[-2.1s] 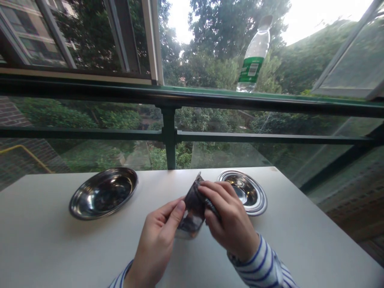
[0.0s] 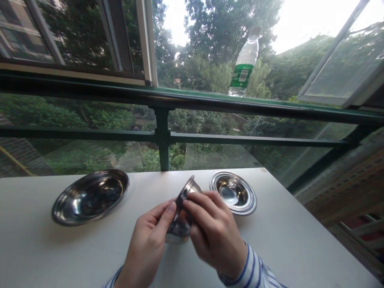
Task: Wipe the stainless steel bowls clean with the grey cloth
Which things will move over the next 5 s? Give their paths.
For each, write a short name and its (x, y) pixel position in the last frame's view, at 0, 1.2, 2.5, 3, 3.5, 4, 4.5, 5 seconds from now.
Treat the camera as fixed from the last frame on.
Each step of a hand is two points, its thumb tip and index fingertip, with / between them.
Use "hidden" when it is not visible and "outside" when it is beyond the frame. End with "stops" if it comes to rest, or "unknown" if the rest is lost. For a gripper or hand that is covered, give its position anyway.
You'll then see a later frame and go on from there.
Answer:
small stainless steel bowl: (181, 213) (181, 204) (180, 199) (179, 201) (181, 206) (181, 210) (179, 211) (184, 212)
grey cloth: (190, 208) (184, 209) (183, 211) (182, 214) (186, 213) (190, 210) (183, 214) (195, 208)
left hand: (178, 204)/(184, 197) (176, 201)/(180, 190) (178, 202)/(186, 194) (177, 201)/(182, 198) (180, 203)/(186, 198) (178, 204)/(186, 205) (179, 204)/(185, 208) (182, 205)/(185, 215)
right hand: (194, 218)/(183, 201) (188, 230)/(175, 200) (193, 226)/(178, 201) (192, 232)/(173, 208) (193, 225)/(181, 199) (196, 223)/(184, 197) (192, 230)/(177, 207) (200, 218)/(187, 196)

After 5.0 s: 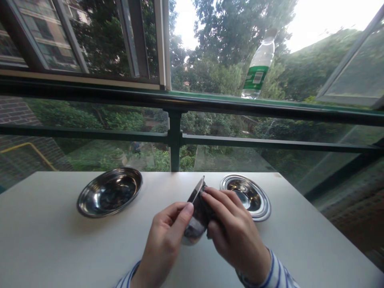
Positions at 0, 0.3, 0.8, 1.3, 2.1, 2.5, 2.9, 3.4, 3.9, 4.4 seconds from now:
small stainless steel bowl: (197, 213) (196, 213) (193, 212) (192, 210) (192, 213) (192, 210) (191, 203) (194, 209) (193, 214) (197, 214)
grey cloth: (207, 210) (206, 210) (198, 215) (198, 213) (196, 215) (195, 214) (196, 212) (203, 210) (198, 215) (207, 210)
left hand: (195, 205)/(197, 216) (195, 205)/(198, 211) (194, 204)/(198, 206) (191, 202)/(195, 200) (191, 202)/(197, 196) (193, 204)/(199, 196) (195, 204)/(198, 194) (196, 206)/(199, 198) (195, 206)/(201, 200) (195, 207)/(200, 203)
right hand: (212, 220)/(200, 197) (211, 221)/(197, 200) (208, 229)/(192, 205) (205, 228)/(191, 206) (207, 227)/(192, 203) (207, 229)/(190, 206) (207, 227)/(189, 205) (209, 221)/(195, 197) (208, 225)/(193, 203) (212, 221)/(199, 195)

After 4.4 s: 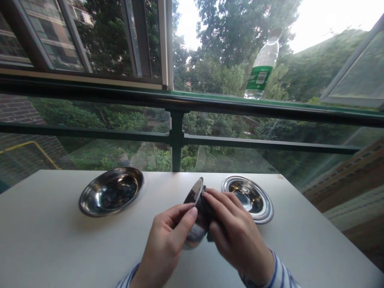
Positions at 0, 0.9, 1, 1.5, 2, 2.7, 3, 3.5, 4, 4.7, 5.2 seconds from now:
small stainless steel bowl: (199, 215) (194, 218) (197, 218) (189, 218) (191, 216) (194, 215) (193, 215) (198, 218) (194, 220) (193, 222) (194, 224)
grey cloth: (208, 211) (198, 217) (206, 211) (191, 211) (203, 212) (198, 212) (198, 214) (207, 211) (199, 216) stops
left hand: (197, 208)/(202, 204) (194, 207)/(198, 206) (195, 208)/(199, 206) (187, 202)/(192, 202) (188, 201)/(192, 204) (192, 202)/(199, 205) (192, 204)/(200, 204) (196, 206)/(201, 211) (195, 208)/(201, 212) (195, 205)/(200, 211) (196, 206)/(204, 214)
right hand: (214, 222)/(200, 196) (208, 229)/(193, 206) (212, 222)/(199, 198) (205, 231)/(191, 207) (211, 222)/(198, 201) (209, 228)/(196, 205) (209, 225)/(197, 203) (213, 220)/(201, 199) (208, 230)/(193, 208) (207, 226)/(194, 207) (209, 230)/(192, 212)

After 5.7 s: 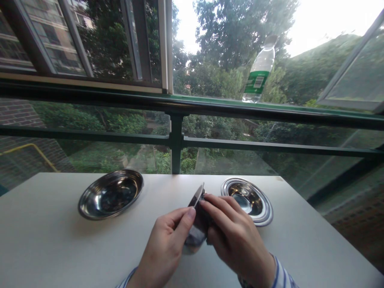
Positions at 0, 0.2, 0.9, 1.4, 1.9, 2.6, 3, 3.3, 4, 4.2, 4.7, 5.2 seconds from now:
small stainless steel bowl: (197, 221) (193, 223) (194, 223) (197, 222) (193, 223) (187, 218) (193, 221) (194, 222) (198, 223) (197, 223) (195, 212) (191, 219)
grey cloth: (205, 215) (196, 216) (198, 220) (205, 217) (197, 219) (189, 215) (202, 217) (200, 218) (208, 215) (206, 216) (202, 217) (194, 218)
left hand: (198, 211)/(206, 219) (194, 210)/(202, 219) (195, 209)/(201, 213) (196, 209)/(200, 218) (194, 209)/(196, 219) (184, 204)/(185, 216) (192, 207)/(193, 223) (194, 210)/(197, 221) (196, 212)/(198, 227) (196, 210)/(202, 217) (194, 210)/(202, 205) (193, 207)/(199, 206)
right hand: (210, 226)/(198, 205) (206, 233)/(192, 212) (207, 230)/(193, 211) (211, 226)/(197, 203) (208, 232)/(192, 209) (207, 235)/(190, 215) (210, 228)/(196, 207) (210, 231)/(195, 207) (214, 223)/(200, 201) (212, 227)/(199, 201) (212, 226)/(197, 204) (202, 231)/(189, 209)

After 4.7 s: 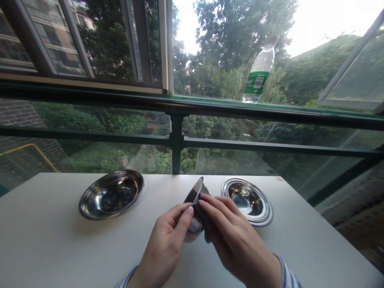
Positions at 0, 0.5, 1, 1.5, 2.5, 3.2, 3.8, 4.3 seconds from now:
small stainless steel bowl: (195, 212) (192, 218) (197, 218) (194, 220) (196, 221) (196, 221) (193, 219) (191, 219)
grey cloth: (203, 217) (195, 218) (206, 216) (199, 217) (206, 219) (206, 220) (201, 216) (204, 220)
left hand: (195, 209)/(202, 205) (193, 207)/(199, 206) (195, 208)/(201, 210) (193, 207)/(200, 211) (193, 209)/(200, 217) (193, 208)/(198, 216) (190, 205)/(195, 210) (187, 203)/(192, 212)
right hand: (212, 226)/(197, 204) (203, 231)/(189, 209) (208, 223)/(197, 200) (205, 228)/(193, 206) (209, 223)/(198, 201) (208, 222)/(199, 201) (205, 226)/(195, 206) (208, 223)/(197, 202)

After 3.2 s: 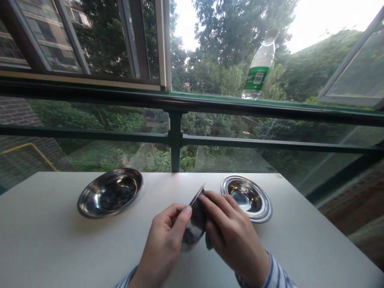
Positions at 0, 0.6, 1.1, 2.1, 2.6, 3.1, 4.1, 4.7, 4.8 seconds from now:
grey cloth: (206, 217) (200, 214) (203, 217) (201, 217) (204, 217) (198, 214) (206, 218) stops
left hand: (192, 206)/(197, 214) (189, 202)/(195, 208) (186, 201)/(192, 210) (189, 204)/(193, 210) (193, 207)/(198, 214) (193, 206)/(199, 210) (192, 205)/(191, 219) (190, 206)/(188, 221) (190, 204)/(188, 221)
right hand: (208, 220)/(198, 198) (205, 223)/(194, 203) (208, 220)/(197, 200) (206, 222)/(194, 203) (209, 220)/(196, 200) (202, 227)/(190, 207) (207, 220)/(197, 201) stops

